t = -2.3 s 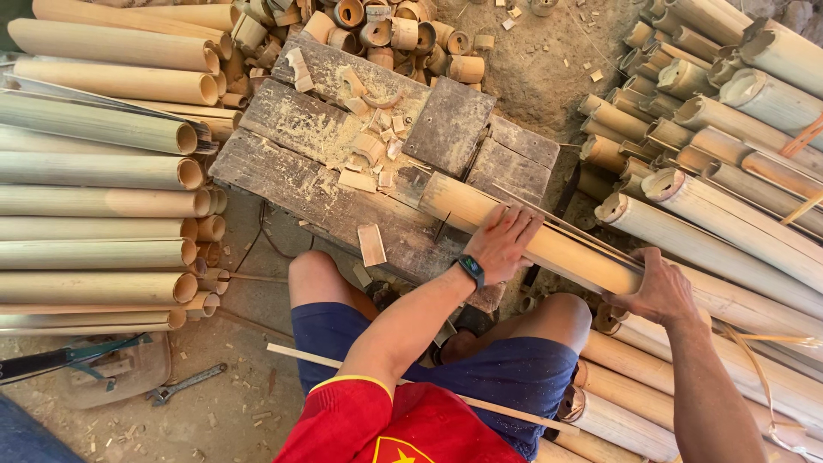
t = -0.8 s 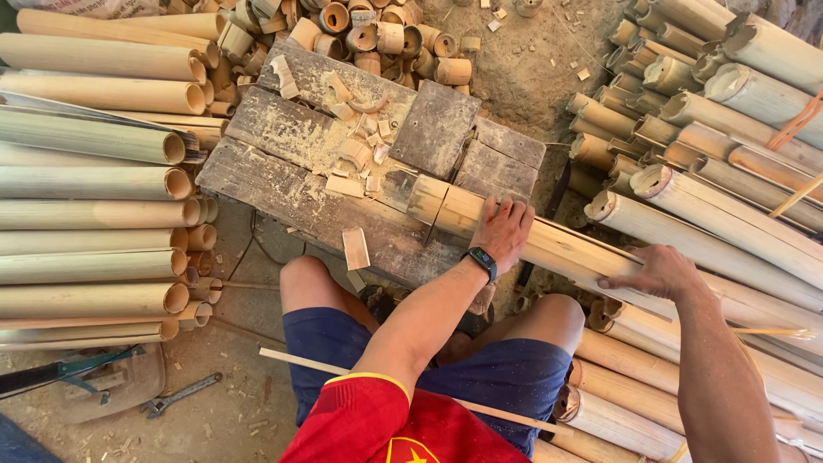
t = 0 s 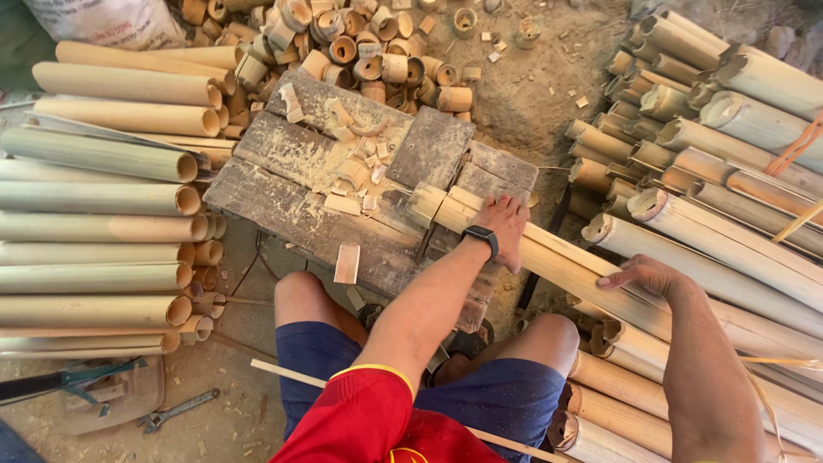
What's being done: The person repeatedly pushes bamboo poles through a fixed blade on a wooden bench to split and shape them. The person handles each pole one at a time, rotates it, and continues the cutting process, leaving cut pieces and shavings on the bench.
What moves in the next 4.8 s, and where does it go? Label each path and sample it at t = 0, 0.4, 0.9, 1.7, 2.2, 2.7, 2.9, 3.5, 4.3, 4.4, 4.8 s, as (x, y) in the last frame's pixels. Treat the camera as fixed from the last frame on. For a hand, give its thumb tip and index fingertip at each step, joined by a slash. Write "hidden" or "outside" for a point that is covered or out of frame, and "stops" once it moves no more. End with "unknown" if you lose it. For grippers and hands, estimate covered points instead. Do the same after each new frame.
split bamboo pole: (566, 264) (545, 322) (509, 336) (408, 253) (277, 260) (124, 78) stops
short bamboo measuring stick: (566, 257) (532, 310) (492, 330) (391, 261) (380, 248) (447, 263) (525, 282) (697, 391) (687, 354) (653, 371) (578, 346)
pale yellow bamboo pole: (752, 392) (752, 392) (752, 392) (752, 392) (752, 392) (752, 392) (752, 392) (752, 392) (805, 402) (781, 409) (693, 408)
short bamboo end piece: (426, 203) (420, 256) (363, 268) hidden hidden hidden hidden hidden hidden hidden hidden
left hand: (506, 266)/(517, 217) (482, 308)/(467, 247) (377, 283)/(371, 244) (434, 329)/(428, 296) (275, 277)/(272, 266) (259, 183)/(224, 167) (355, 246)/(345, 231) (486, 362)/(489, 352) (534, 365)/(528, 328) (572, 363)/(558, 322) (482, 330)/(490, 299)
right hand: (603, 283)/(619, 275) (587, 359)/(610, 353) (552, 385)/(578, 370) (450, 348)/(476, 319) (410, 305)/(429, 315) (472, 334)/(473, 347) (537, 351)/(533, 360) (654, 399)/(643, 408) (622, 341)/(601, 350) (611, 376)/(586, 379) (617, 417)/(628, 398)

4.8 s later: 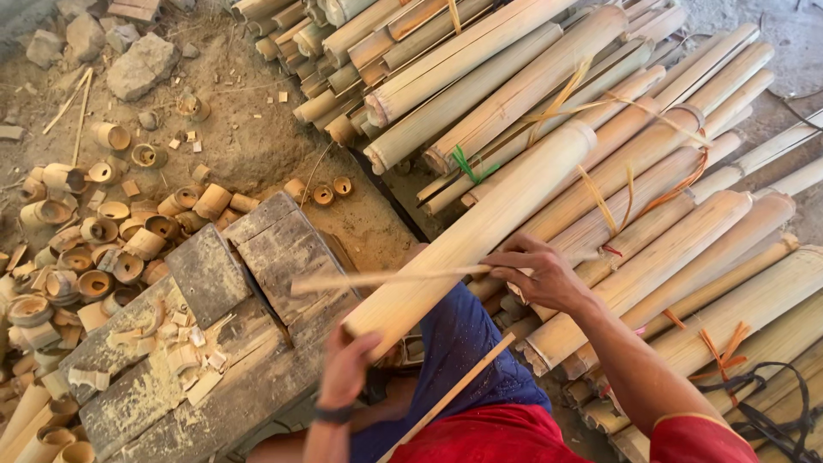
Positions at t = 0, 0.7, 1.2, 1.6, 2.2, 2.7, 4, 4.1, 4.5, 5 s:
short bamboo measuring stick: (411, 275) (396, 313) (421, 289) (394, 316) (372, 434) (372, 434) (372, 434) (372, 434) (380, 415) (355, 348)
long bamboo measuring stick: (431, 414) (431, 414) (431, 414) (431, 414) (439, 431) (425, 394) (419, 364) (431, 407) (424, 424) (424, 424)
pale yellow bamboo pole: (473, 238) (438, 289) (470, 266) (444, 288) (432, 297) (414, 300) stops
left hand: (376, 334)/(365, 303) (297, 400)/(288, 390) (276, 389)/(286, 371) (253, 424)/(241, 407) (247, 452)/(233, 428) (237, 449)/(234, 423) (239, 448)/(232, 437) (251, 446)/(234, 435) (259, 442)/(242, 423) (272, 432)/(265, 428)
right hand: (493, 275)/(484, 255) (432, 298)/(423, 277) (464, 292)/(434, 253) (443, 318)/(429, 283) (437, 445)/(424, 430) (446, 347)/(435, 356) (431, 345)/(426, 348) (438, 383)/(431, 382) (411, 381)/(398, 379) (405, 306)/(392, 291)

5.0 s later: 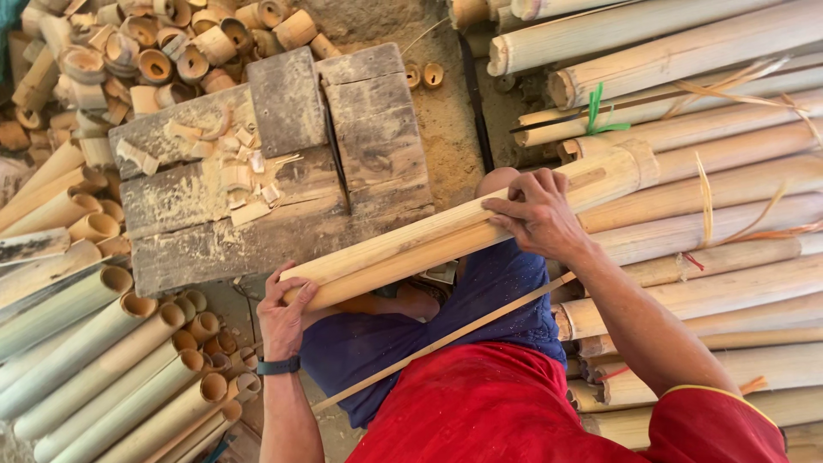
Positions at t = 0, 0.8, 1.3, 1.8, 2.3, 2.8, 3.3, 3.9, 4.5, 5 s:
short bamboo measuring stick: (431, 244) (499, 145) (472, 132) hidden hidden hidden hidden hidden (477, 219) (441, 267)
pale yellow bamboo pole: (473, 226) (521, 162) (516, 146) (511, 142) (507, 143) (506, 131) (516, 140) (514, 178) (467, 236) (458, 258)
short bamboo ring offcut: hidden hidden hidden hidden hidden hidden (308, 209) (276, 234) stops
left hand: (313, 287)/(307, 280) (460, 200)/(448, 169) (452, 181)/(442, 141) (459, 179)/(440, 136) (448, 178)/(436, 141) (446, 175)/(424, 134) (452, 184)/(429, 133) (450, 220)/(410, 184) (357, 260)/(307, 251) (350, 260)/(336, 264)
right hand: (492, 225)/(486, 205) (547, 192)/(539, 133) (539, 174)/(543, 119) (550, 171)/(556, 114) (546, 169)/(546, 105) (533, 157)/(551, 103) (533, 123)/(565, 94) (568, 204)/(567, 144) (539, 209)/(530, 196) (513, 256)/(500, 260)

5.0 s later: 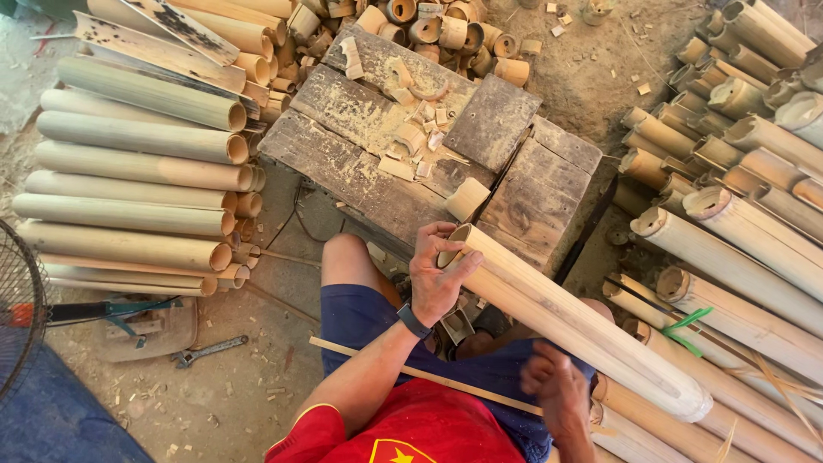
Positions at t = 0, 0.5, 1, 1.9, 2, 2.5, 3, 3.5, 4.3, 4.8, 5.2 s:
short bamboo measuring stick: (572, 322) hidden hidden (576, 261) (581, 260) (592, 246) (600, 228) hidden hidden hidden hidden
pale yellow bamboo pole: (576, 324) (696, 343) (762, 375) (594, 293) (593, 290) (590, 262) (597, 249) (594, 249) (594, 252) (591, 248) (586, 282)
bamboo node offcut: hidden hidden hidden hidden hidden hidden hidden hidden hidden (461, 183) (444, 190)
left hand: (479, 256)/(462, 248) (447, 195)/(436, 187) (509, 189)/(497, 137) (533, 258)/(524, 270) (537, 283)/(529, 277) (539, 256)/(565, 234) (542, 246)/(570, 213) (555, 265)/(572, 213) (553, 263)/(572, 211) (574, 260)/(578, 220) (511, 237)/(497, 183)
right hand: (569, 352)/(544, 345) (732, 380)/(734, 352) (699, 397)/(736, 379) (618, 333)/(649, 298) (617, 329)/(647, 290) (617, 310)/(638, 264) (624, 294)/(655, 253) (633, 280)/(662, 260) (635, 292)/(664, 266) (642, 265)/(662, 265) (632, 341)/(659, 297)

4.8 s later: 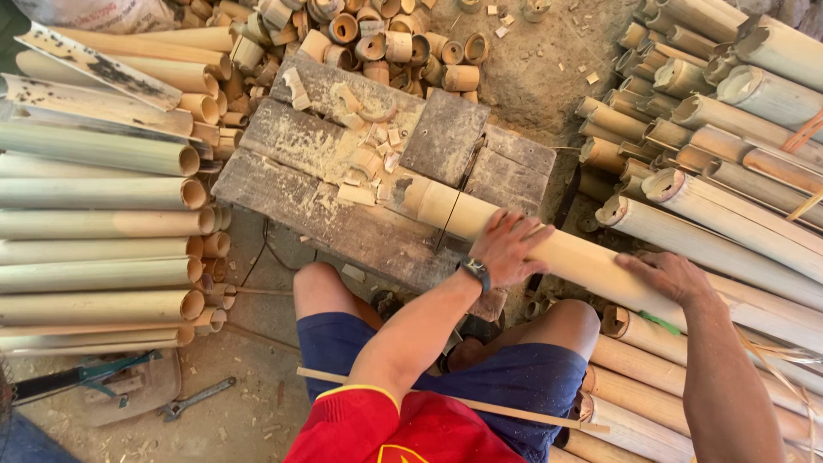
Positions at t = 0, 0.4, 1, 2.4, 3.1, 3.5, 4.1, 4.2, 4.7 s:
short bamboo measuring stick: hidden hidden hidden (703, 360) (666, 407) (651, 415) (646, 414) (642, 366) (606, 340)
pale yellow bamboo pole: (566, 255) (565, 288) (556, 302) hidden hidden hidden hidden hidden hidden
pinkish bamboo pole: hidden hidden hidden hidden outside outside (690, 430) (667, 408) (525, 325)
bamboo node offcut: (431, 202) (409, 218) (358, 17) hidden hidden hidden hidden hidden hidden
left hand: (548, 271)/(548, 230) (482, 257)/(459, 207) (401, 152)/(362, 109) (494, 319)/(496, 296) (485, 362)/(484, 346) (565, 390)/(565, 375) (633, 387)/(615, 338) (588, 348)/(585, 313) (385, 298)/(396, 251)
right hand: (617, 266)/(638, 262) (615, 343)/(637, 296) (588, 381)/(624, 338) (653, 398)/(655, 414) (613, 406)/(639, 458) (589, 401)/outside (626, 397)/(602, 404) (626, 400)/(613, 407) (638, 381)/(652, 369)

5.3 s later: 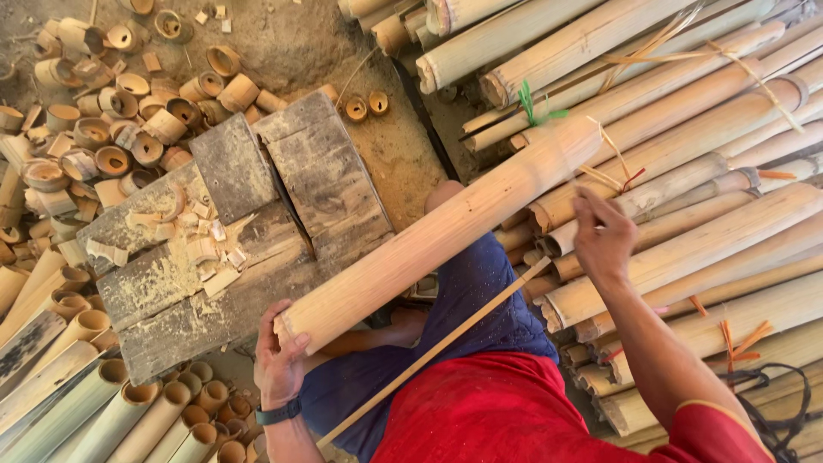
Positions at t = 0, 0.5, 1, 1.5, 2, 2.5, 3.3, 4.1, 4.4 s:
short bamboo measuring stick: (455, 227) (443, 244) (431, 245) (434, 200) (420, 161) (418, 150) hidden hidden hidden
pinkish bamboo pole: (440, 235) (451, 234) (456, 231) (461, 205) (451, 173) (452, 162) (449, 163) (449, 165) (466, 184)
bamboo node offcut: hidden hidden hidden hidden hidden hidden hidden (304, 231) (282, 273)
left hand: (303, 338)/(285, 301) (300, 317)/(291, 299) (320, 306)/(300, 287) (289, 277)/(265, 273) (413, 220)/(383, 190) (408, 208)/(381, 177) (420, 212)/(380, 182) (412, 218)/(374, 174) (299, 249)/(262, 261)
right hand: (556, 214)/(550, 205) (483, 233)/(472, 221) (484, 233)/(469, 210) (488, 211)/(463, 174) (488, 191)/(459, 139) (492, 186)/(475, 123) (492, 183)/(475, 122) (496, 183)/(480, 131) (503, 205)/(487, 156)

